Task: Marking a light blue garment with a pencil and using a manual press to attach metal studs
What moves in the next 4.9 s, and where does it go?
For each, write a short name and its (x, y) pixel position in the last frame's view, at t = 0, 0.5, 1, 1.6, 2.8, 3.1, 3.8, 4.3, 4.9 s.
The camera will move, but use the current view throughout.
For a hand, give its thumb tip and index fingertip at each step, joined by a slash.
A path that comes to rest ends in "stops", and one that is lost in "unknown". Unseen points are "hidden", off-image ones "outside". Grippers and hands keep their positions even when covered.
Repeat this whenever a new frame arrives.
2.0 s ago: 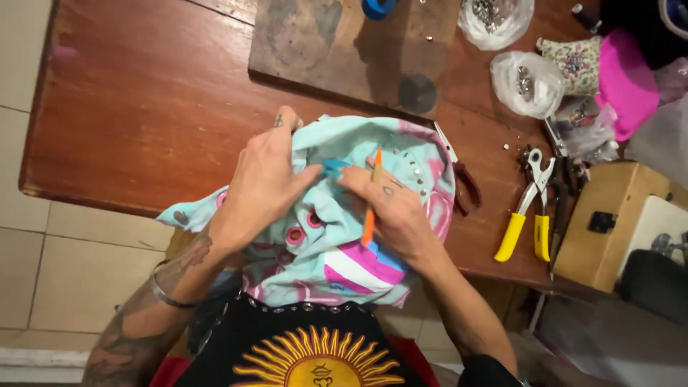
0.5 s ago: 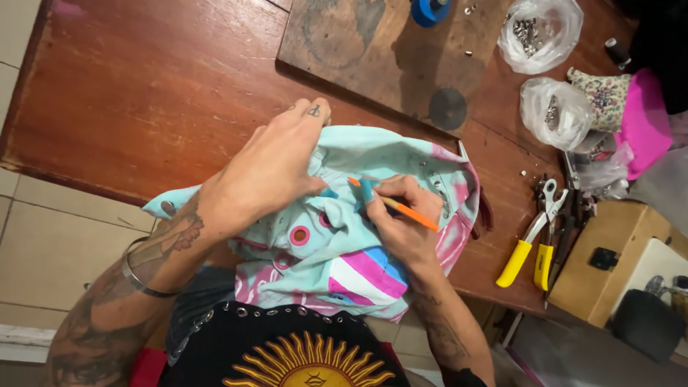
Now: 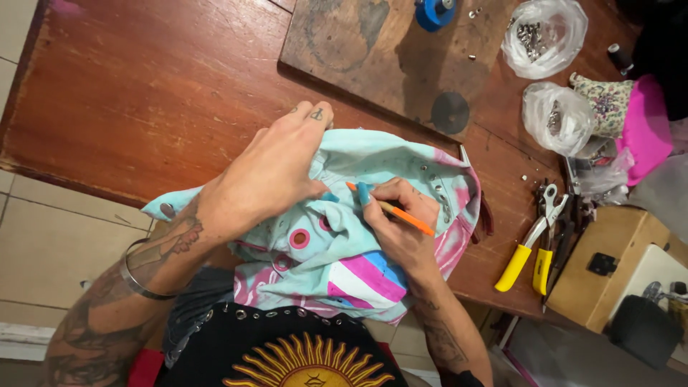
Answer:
right hand: (366, 192)/(372, 198) (367, 190)/(373, 196) (362, 197)/(369, 203) (359, 196)/(363, 203) (381, 194)/(378, 191) (365, 191)/(372, 194) stops

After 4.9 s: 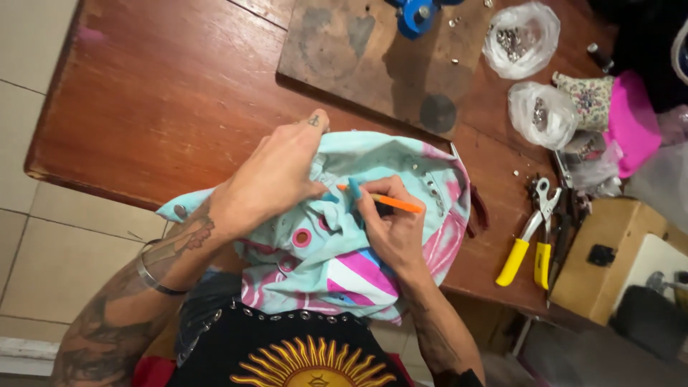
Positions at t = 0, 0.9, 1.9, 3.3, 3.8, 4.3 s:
light blue garment with pink print: (342, 228) (342, 226) (355, 261) (383, 244) (373, 232) (349, 218)
orange pencil: (381, 199) (383, 197) (466, 185) (493, 338) (405, 227) (408, 200)
left hand: (322, 191)/(324, 138) (319, 192)/(323, 134) (383, 241)/(367, 197) (364, 210)/(358, 197) (340, 200)/(329, 189) (376, 241)/(392, 214)
right hand: (357, 187)/(358, 190) (361, 190)/(364, 191) (424, 214)/(450, 161) (495, 286)/(469, 274) (358, 251)/(392, 196) (358, 245)/(398, 167)

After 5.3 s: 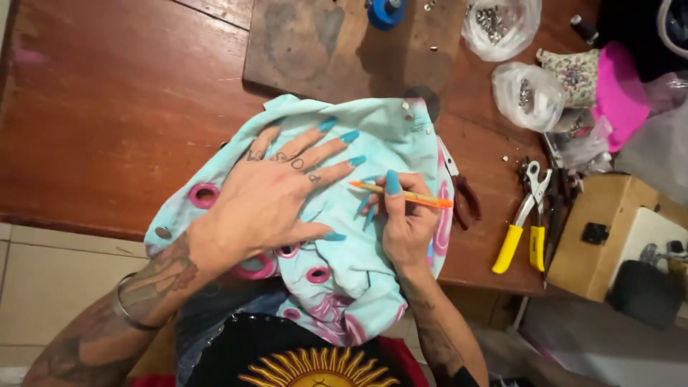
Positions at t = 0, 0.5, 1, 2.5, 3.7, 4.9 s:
orange pencil: (401, 193) (395, 199) (391, 198) (406, 194) (389, 200) (382, 215)
right hand: (392, 180)/(383, 185) (383, 183)/(382, 195) (380, 182)/(378, 195) (393, 178)/(390, 190) (374, 190)/(374, 199) (365, 203)/(365, 210)

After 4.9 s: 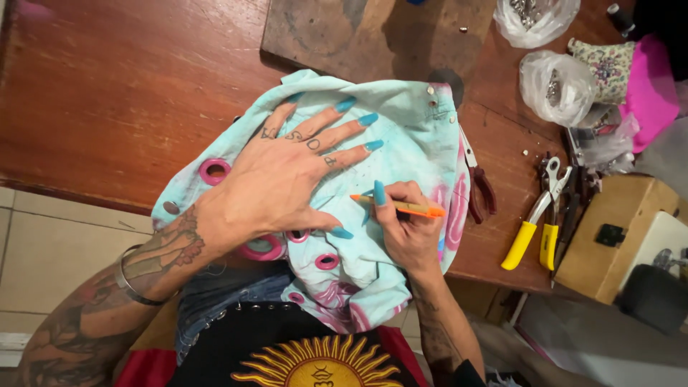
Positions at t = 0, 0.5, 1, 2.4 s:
orange pencil: (398, 205) (415, 201) (396, 211) (395, 210)
left hand: (337, 230)/(365, 150) (331, 238)/(366, 149) (325, 237)/(366, 150) (326, 234)/(367, 151)
right hand: (381, 192)/(380, 199) (395, 191)/(395, 196) (378, 201)/(378, 205) (376, 199)/(377, 203)

